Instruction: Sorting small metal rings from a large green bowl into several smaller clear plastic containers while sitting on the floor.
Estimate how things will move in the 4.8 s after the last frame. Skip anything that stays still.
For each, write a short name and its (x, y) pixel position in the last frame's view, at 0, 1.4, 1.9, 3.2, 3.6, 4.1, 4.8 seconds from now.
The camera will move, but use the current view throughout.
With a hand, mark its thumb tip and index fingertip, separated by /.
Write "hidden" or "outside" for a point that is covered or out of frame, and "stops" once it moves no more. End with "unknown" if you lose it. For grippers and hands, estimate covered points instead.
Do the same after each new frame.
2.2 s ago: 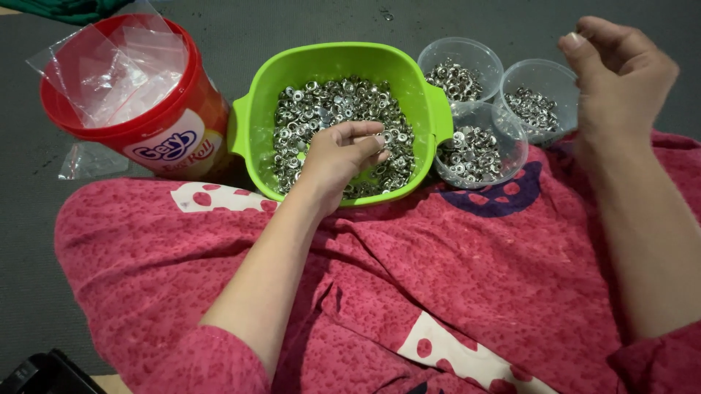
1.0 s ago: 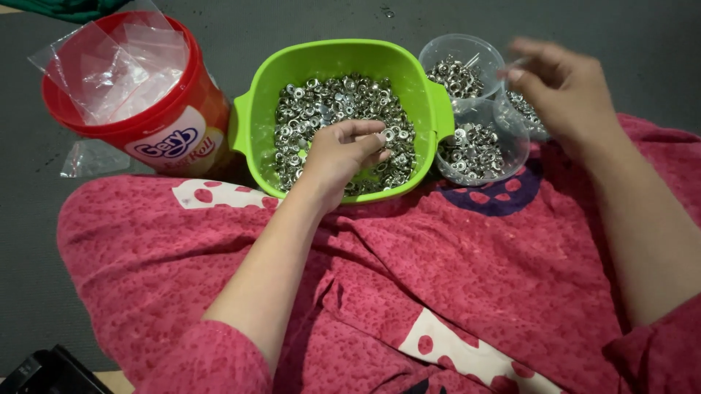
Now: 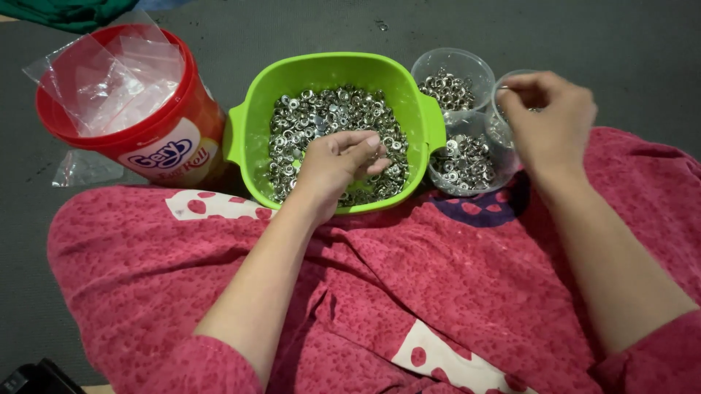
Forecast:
left hand: (374, 143)/(379, 138) (452, 132)/(467, 72) (442, 131)/(435, 46) (372, 155)/(366, 131) (382, 154)/(370, 126) (374, 155)/(367, 125) (367, 153)/(371, 124)
right hand: (509, 96)/(507, 86) (476, 109)/(462, 125) (466, 124)/(459, 119) (410, 160)/(412, 132) (387, 163)/(387, 153) (430, 115)/(430, 105) (584, 80)/(582, 79)

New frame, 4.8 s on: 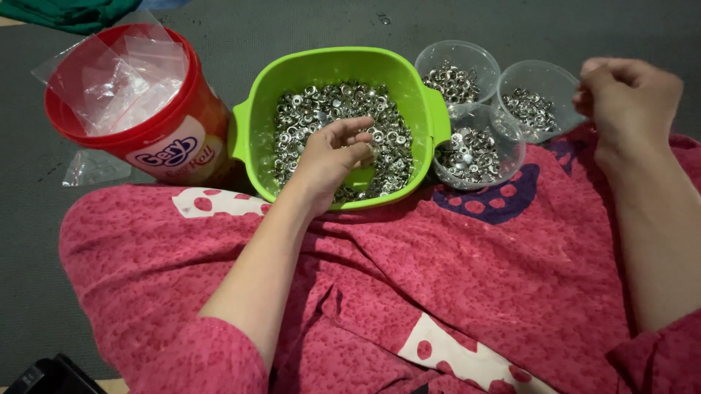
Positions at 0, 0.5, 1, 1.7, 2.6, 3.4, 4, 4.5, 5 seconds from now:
small silver metal ring: hidden (533, 90) (570, 73) hidden hidden hidden hidden hidden hidden
small silver metal ring: hidden hidden hidden hidden hidden hidden (388, 134) (388, 136) (414, 116)
left hand: (368, 148)/(373, 120) (368, 146)/(371, 121) (366, 148)/(371, 120) (384, 152)/(373, 118) (361, 165)/(381, 138) (390, 143)/(378, 142) (387, 131)/(386, 138) (386, 134)/(384, 133) (375, 123)/(371, 125)
right hand: (591, 70)/(588, 68) (543, 89)/(538, 86) (570, 84)/(577, 62) (396, 158)/(393, 134) (455, 111)/(457, 73) (392, 161)/(388, 128) (396, 145)/(391, 129) (392, 143)/(395, 141) (423, 108)/(407, 114)

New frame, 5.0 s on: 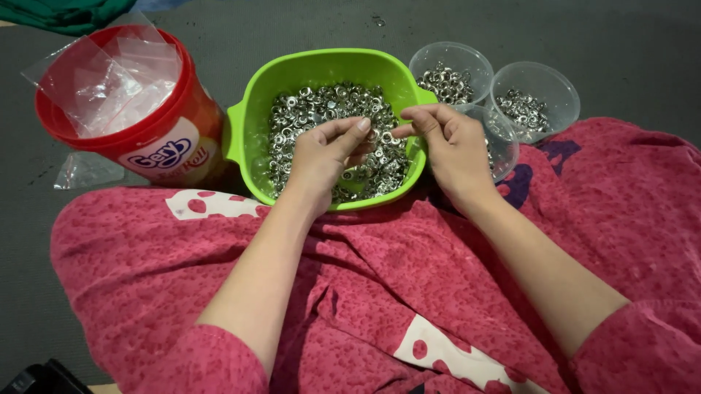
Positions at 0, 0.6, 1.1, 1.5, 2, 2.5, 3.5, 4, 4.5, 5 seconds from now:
small silver metal ring: (406, 116) (403, 123) (467, 90) hidden hidden hidden hidden hidden hidden hidden
small silver metal ring: hidden hidden hidden hidden (387, 131) (476, 69) hidden hidden hidden hidden
left hand: (368, 123)/(364, 125) (364, 122)/(362, 122) (367, 123)/(363, 123) (374, 126)/(371, 125) (380, 132)/(377, 128) (360, 153)/(357, 132) (362, 172)/(367, 169) (370, 145)/(371, 145) (376, 138)/(373, 132) (378, 150)/(381, 138)
right hand: (416, 108)/(400, 114) (405, 116)/(402, 126) (470, 100)/(479, 103) (382, 151)/(390, 120) (388, 144)/(391, 128) (476, 82)/(480, 49) (421, 131)/(402, 112) (396, 138)/(386, 119) (386, 141)/(386, 129) (388, 141)/(386, 126)

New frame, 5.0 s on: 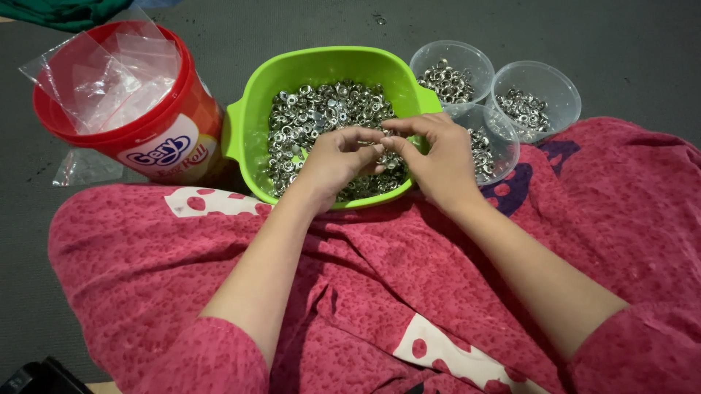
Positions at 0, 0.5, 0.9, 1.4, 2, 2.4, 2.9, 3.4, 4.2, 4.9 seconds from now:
small silver metal ring: (386, 135) (388, 134) (442, 92) (482, 118) (488, 117) hidden hidden hidden hidden hidden
left hand: (379, 149)/(382, 137) (380, 147)/(378, 135) (380, 147)/(379, 137) (376, 148)/(382, 137) (376, 149)/(381, 138) (375, 148)/(382, 135) (378, 149)/(382, 136) (381, 146)/(377, 128) (382, 133)/(376, 139) (387, 133)/(379, 129)
right hand: (389, 140)/(387, 125) (388, 143)/(387, 129) (440, 98)/(443, 90) (488, 127)/(486, 123) (490, 124)/(493, 113) (527, 96)/(536, 87) (464, 98)/(466, 67) (393, 149)/(395, 137) (387, 145)/(394, 135) (394, 136)/(394, 129)

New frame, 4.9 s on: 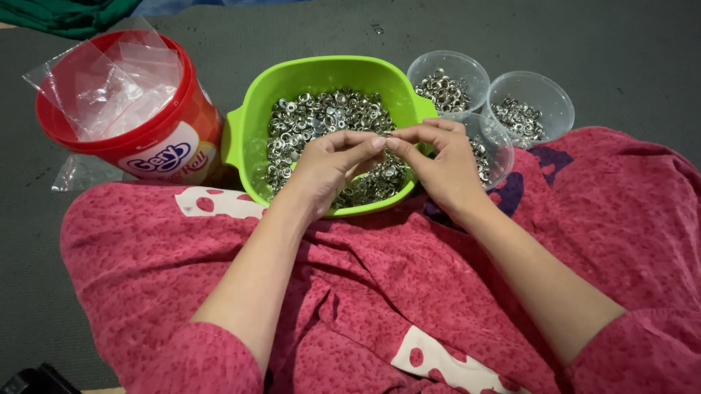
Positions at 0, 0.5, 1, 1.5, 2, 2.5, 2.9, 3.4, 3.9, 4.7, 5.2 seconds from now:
left hand: (385, 143)/(377, 138) (381, 147)/(376, 138) (385, 147)/(377, 144) (382, 143)/(374, 139) (385, 142)/(378, 147) (373, 140)/(369, 144) (366, 130)/(375, 141) (385, 130)/(388, 150) (323, 147)/(309, 116) (397, 142)/(390, 145) (391, 149)/(394, 136)
right hand: (392, 146)/(392, 139) (389, 149)/(390, 138) (388, 148)/(391, 138) (388, 144)/(391, 142) (393, 141)/(394, 144) (471, 76)/(466, 85) (470, 95)/(466, 74) (389, 144)/(384, 131) (459, 143)/(457, 132) (394, 159)/(390, 131) (398, 145)/(399, 137)

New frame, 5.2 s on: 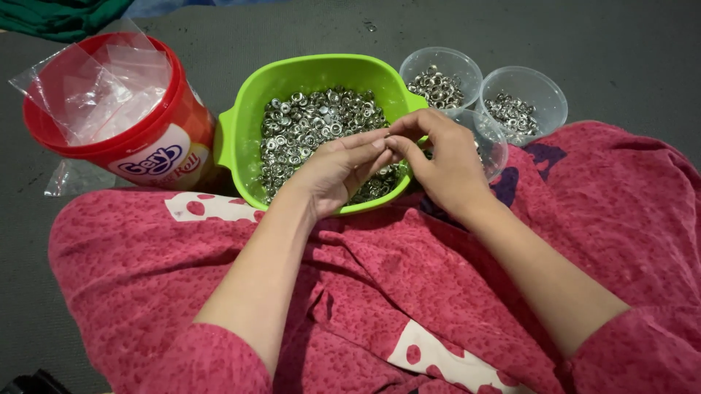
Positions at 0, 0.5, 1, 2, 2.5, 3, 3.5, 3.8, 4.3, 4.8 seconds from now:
small silver metal ring: hidden hidden hidden hidden (391, 136) (391, 133) (398, 136) (450, 124) (499, 102) hidden
left hand: (383, 144)/(387, 132) (386, 142)/(379, 133) (391, 136)/(388, 140) (381, 144)/(375, 141) (385, 136)/(385, 133) (389, 138)/(387, 135) (398, 135)/(392, 133) (447, 124)/(441, 123) (414, 132)/(421, 125) (405, 132)/(407, 120)
right hand: (390, 140)/(391, 132) (393, 139)/(386, 133) (394, 146)/(392, 135) (409, 150)/(409, 126) (400, 146)/(398, 134) (399, 143)/(397, 137) (406, 137)/(396, 122) (461, 130)/(454, 114) (499, 113)/(500, 95) (434, 108)/(433, 88)

